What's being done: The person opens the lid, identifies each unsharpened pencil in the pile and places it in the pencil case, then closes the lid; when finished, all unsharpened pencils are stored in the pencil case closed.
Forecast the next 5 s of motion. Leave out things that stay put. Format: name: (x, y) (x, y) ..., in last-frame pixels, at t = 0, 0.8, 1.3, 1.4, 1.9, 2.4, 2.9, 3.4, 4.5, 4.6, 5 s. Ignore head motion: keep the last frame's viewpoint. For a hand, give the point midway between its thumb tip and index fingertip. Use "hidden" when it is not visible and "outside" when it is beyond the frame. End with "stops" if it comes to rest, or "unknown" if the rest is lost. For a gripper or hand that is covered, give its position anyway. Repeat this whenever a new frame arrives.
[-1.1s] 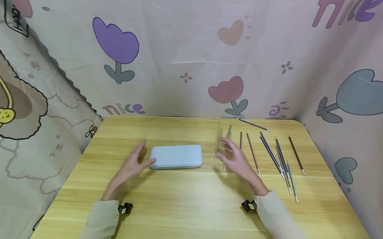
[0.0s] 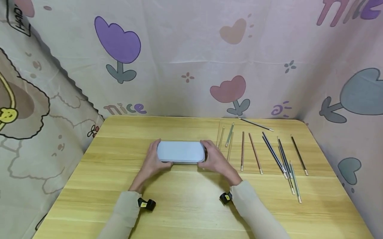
yellow pencil: (230, 149) (230, 149) (230, 149) (230, 149) (230, 149) (230, 149) (230, 149) (226, 154) (204, 146) (200, 146) (178, 147)
right hand: (196, 154) (195, 150) (198, 137) (200, 133) (201, 130) (201, 133) (216, 140) (226, 152) (211, 153) (207, 153) (188, 150)

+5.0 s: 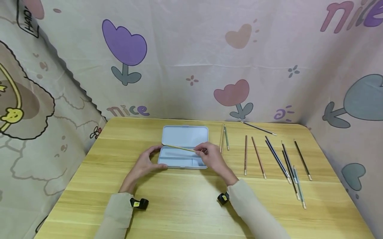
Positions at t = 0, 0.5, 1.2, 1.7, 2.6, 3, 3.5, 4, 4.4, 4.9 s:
red pencil: (246, 155) (246, 155) (246, 155) (246, 155) (242, 153) (237, 145) (212, 152) (189, 149) (183, 152) (184, 153)
right hand: (192, 153) (185, 155) (220, 155) (239, 163) (246, 167) (243, 161) (224, 157) (203, 150) (194, 152) (193, 154)

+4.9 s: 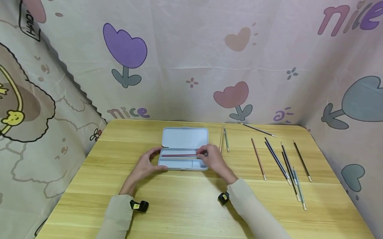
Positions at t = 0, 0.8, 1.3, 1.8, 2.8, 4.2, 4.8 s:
red pencil: (259, 159) (259, 159) (259, 159) (257, 159) (250, 155) (193, 149) (184, 153)
right hand: (193, 156) (227, 153) (250, 149) (254, 158) (248, 156) (195, 153) (185, 155)

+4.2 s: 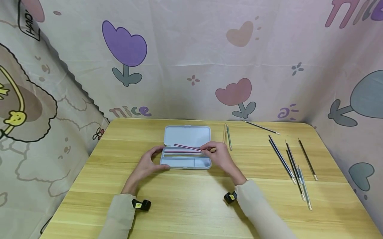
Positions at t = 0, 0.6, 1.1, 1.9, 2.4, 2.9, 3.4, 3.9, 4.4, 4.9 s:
red pencil: (194, 148) (186, 152) stops
dark blue pencil: (282, 161) (282, 161) (282, 161) (282, 161) (280, 157) (279, 155) (281, 160) (276, 157) (262, 149) (242, 149)
right hand: (197, 152) (187, 153) (189, 152) (233, 145) (262, 139) (274, 149) (274, 154) (270, 148) (257, 146) (239, 150)

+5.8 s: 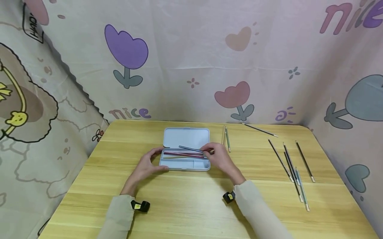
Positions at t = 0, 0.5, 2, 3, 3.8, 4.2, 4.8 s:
dark blue pencil: (199, 151) (184, 155) stops
dark blue pencil: (281, 161) (281, 161) (281, 161) (281, 161) (278, 161) (275, 155) (257, 150)
right hand: (199, 153) (184, 156) (219, 150) (274, 147) (274, 158) (271, 152) (254, 151)

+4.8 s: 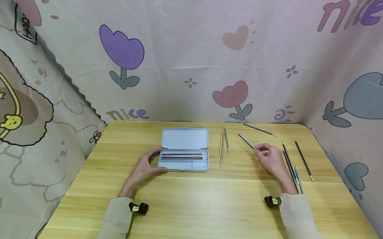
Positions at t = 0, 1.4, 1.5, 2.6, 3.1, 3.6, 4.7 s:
dark blue pencil: (256, 150) (204, 151) (199, 150) (182, 157) stops
right hand: (253, 150) (206, 154) (201, 153) (185, 155) (203, 149) (231, 152) (285, 166)

